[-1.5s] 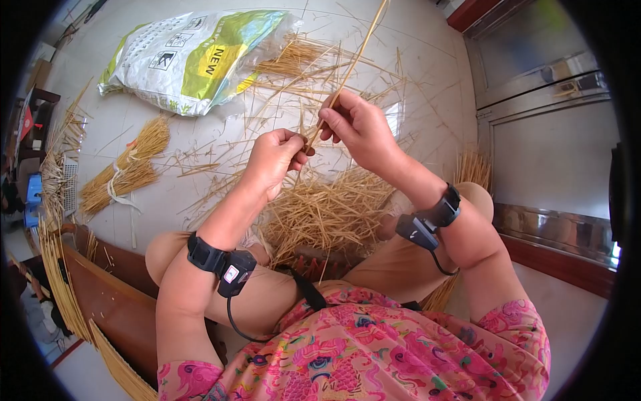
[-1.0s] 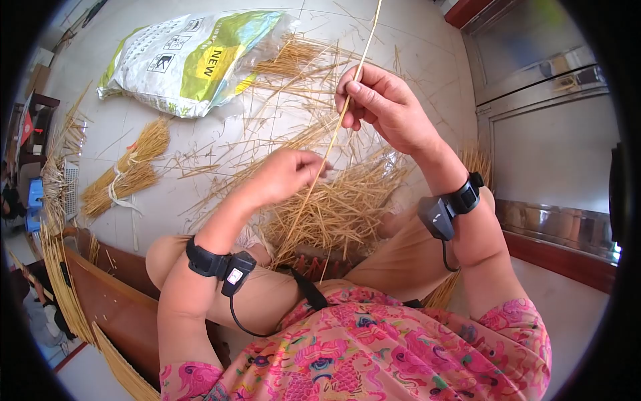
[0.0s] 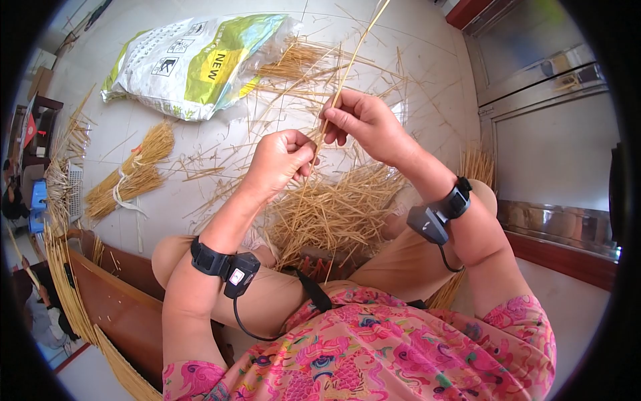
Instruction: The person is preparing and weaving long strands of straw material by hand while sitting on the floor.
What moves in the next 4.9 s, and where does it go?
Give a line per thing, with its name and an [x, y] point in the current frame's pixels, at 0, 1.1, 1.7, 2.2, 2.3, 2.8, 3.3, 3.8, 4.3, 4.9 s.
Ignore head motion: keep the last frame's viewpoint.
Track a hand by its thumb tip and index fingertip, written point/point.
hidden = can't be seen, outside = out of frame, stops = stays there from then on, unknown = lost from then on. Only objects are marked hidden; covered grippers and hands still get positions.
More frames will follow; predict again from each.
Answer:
right hand: [328, 111]/[325, 119] [324, 119]/[319, 125] [324, 118]/[323, 126] [337, 108]/[326, 115] [336, 107]/[326, 113] [324, 119]/[322, 124] [323, 121]/[320, 129] [323, 123]/[320, 129] [330, 115]/[320, 120] [325, 122]/[319, 127]

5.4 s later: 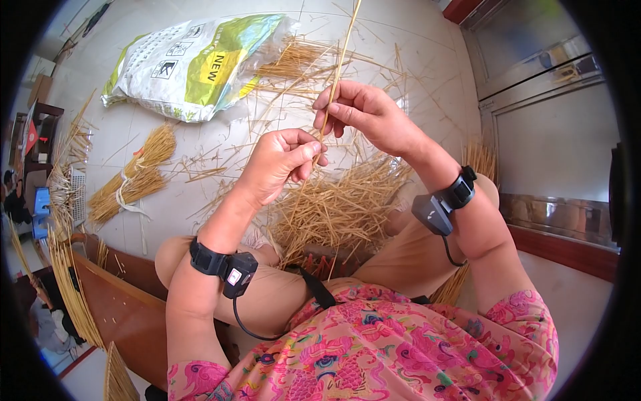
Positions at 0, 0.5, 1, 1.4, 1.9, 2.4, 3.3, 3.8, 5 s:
long golden straw stalk: [332, 95] [328, 97] [329, 101] [307, 100] [351, 69] [356, 68] [341, 63] [353, 69] [348, 71]
left hand: [317, 145]/[320, 149] [316, 144]/[320, 147] [318, 179]/[315, 178] [305, 118]/[311, 109] [295, 118]/[296, 112] [298, 119]/[300, 121] [291, 118]/[292, 119] [306, 126]/[309, 127] [311, 130]/[311, 134]
right hand: [331, 105]/[318, 107] [326, 110]/[319, 114] [329, 107]/[321, 114] [306, 151]/[312, 160] [348, 68]/[345, 71] [370, 59]/[357, 66] [327, 115]/[323, 116] [344, 84]/[339, 87] [342, 88]/[339, 93]

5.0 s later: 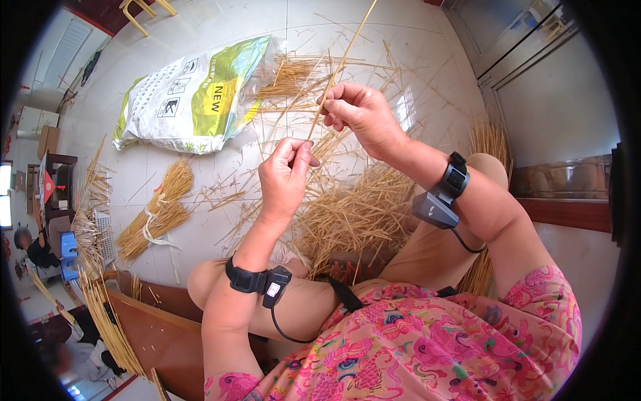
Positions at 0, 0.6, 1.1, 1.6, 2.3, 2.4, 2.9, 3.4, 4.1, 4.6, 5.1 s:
long golden straw stalk: [330, 84] [315, 120] [324, 88] [332, 88] [307, 88] [318, 89] [325, 86] [331, 88] [308, 86] [316, 87] [317, 86]
left hand: [308, 146]/[309, 149] [304, 144]/[307, 145] [303, 144]/[305, 145] [307, 146]/[307, 149] [296, 141]/[302, 144] [303, 143]/[309, 147] [306, 141]/[317, 147] [311, 145]/[322, 150] [297, 137]/[310, 149] [302, 139]/[316, 153] [309, 141]/[319, 151]
right hand: [327, 102]/[325, 106] [314, 143]/[317, 155] [315, 117]/[314, 120] [321, 119]/[320, 123] [313, 156]/[323, 159] [309, 127]/[310, 132] [316, 124]/[310, 129] [317, 124]/[314, 132] [313, 133]/[312, 133] [312, 134]/[313, 139] [315, 134]/[317, 137]

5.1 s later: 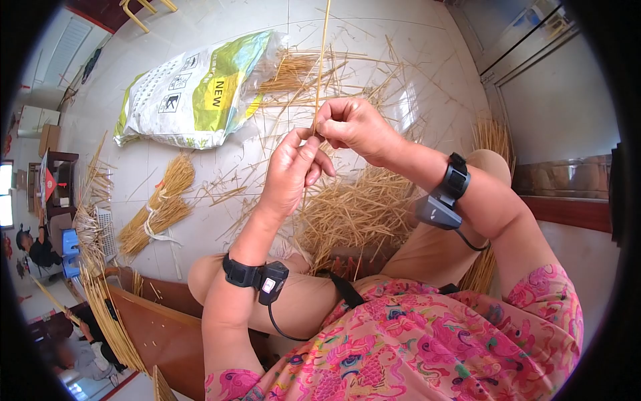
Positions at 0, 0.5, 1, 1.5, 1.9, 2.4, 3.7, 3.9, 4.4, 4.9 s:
long golden straw stalk: [319, 80] [325, 81] [328, 83] [317, 82] [327, 82] [315, 75] [349, 80] [352, 84] [340, 72] [339, 68]
left hand: [312, 135]/[322, 146] [308, 136]/[314, 142] [310, 139]/[313, 145] [307, 139]/[310, 145] [314, 142]/[315, 148] [296, 139]/[301, 144] [299, 135]/[296, 132] [300, 134]/[298, 130] [287, 133]/[285, 131] [284, 133]/[285, 131]
right hand: [318, 128]/[319, 131] [317, 128]/[318, 131] [318, 128]/[316, 134] [317, 130]/[315, 134] [318, 127]/[318, 132] [351, 168]/[360, 164] [313, 122]/[312, 127] [313, 127]/[311, 128] [354, 61]/[346, 67] [360, 57]/[347, 61]

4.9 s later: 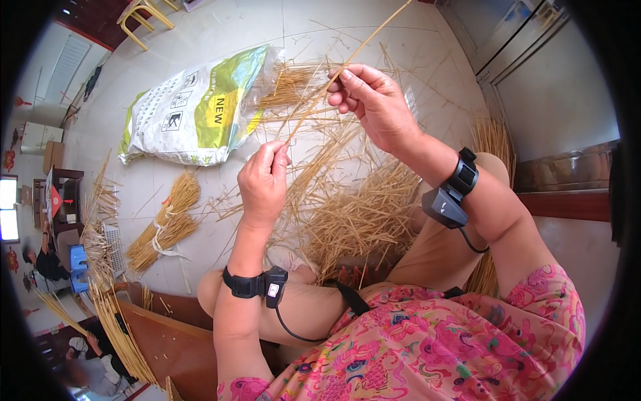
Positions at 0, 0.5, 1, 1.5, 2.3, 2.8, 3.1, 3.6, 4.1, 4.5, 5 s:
long golden straw stalk: [330, 84] [331, 84] [336, 85] [352, 86] [333, 91] [328, 93] [341, 92] [329, 94] [325, 93] [333, 94] [324, 95]
left hand: [281, 150]/[282, 148] [283, 150]/[285, 150] [290, 151]/[290, 150] [299, 154]/[294, 151] [293, 151]/[291, 152] [295, 154]/[291, 155] [296, 155]/[293, 155] [293, 156]/[291, 156] [297, 156]/[298, 157] [298, 157]/[301, 158] [295, 153]/[299, 156]
right hand: [348, 72]/[336, 77] [347, 71]/[341, 76] [350, 76]/[343, 83] [323, 185]/[329, 189] [325, 108]/[317, 108] [325, 109]/[314, 109] [324, 111]/[322, 120] [310, 172]/[316, 173] [316, 123]/[313, 128] [315, 134]/[316, 143] [307, 143]/[308, 145]

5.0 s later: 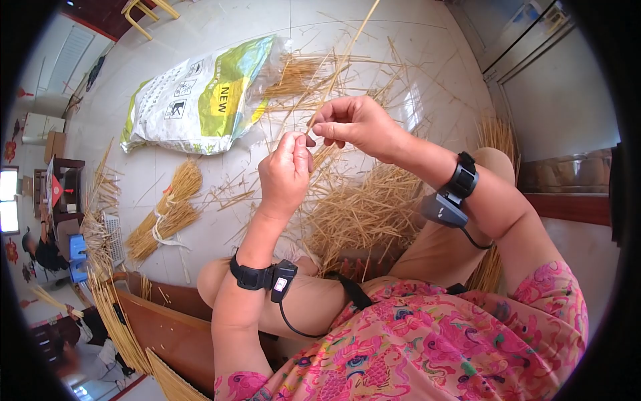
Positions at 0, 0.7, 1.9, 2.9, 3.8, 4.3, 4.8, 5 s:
long golden straw stalk: [335, 81] [347, 80] [351, 80] [352, 81] [353, 81] [353, 81] [337, 82] [346, 82]
right hand: [316, 129]/[317, 132] [321, 125]/[322, 131] [331, 117]/[323, 123] [336, 112]/[325, 117] [330, 118]/[323, 122] [321, 130]/[321, 139] [318, 126]/[317, 130] [321, 126]/[319, 131]

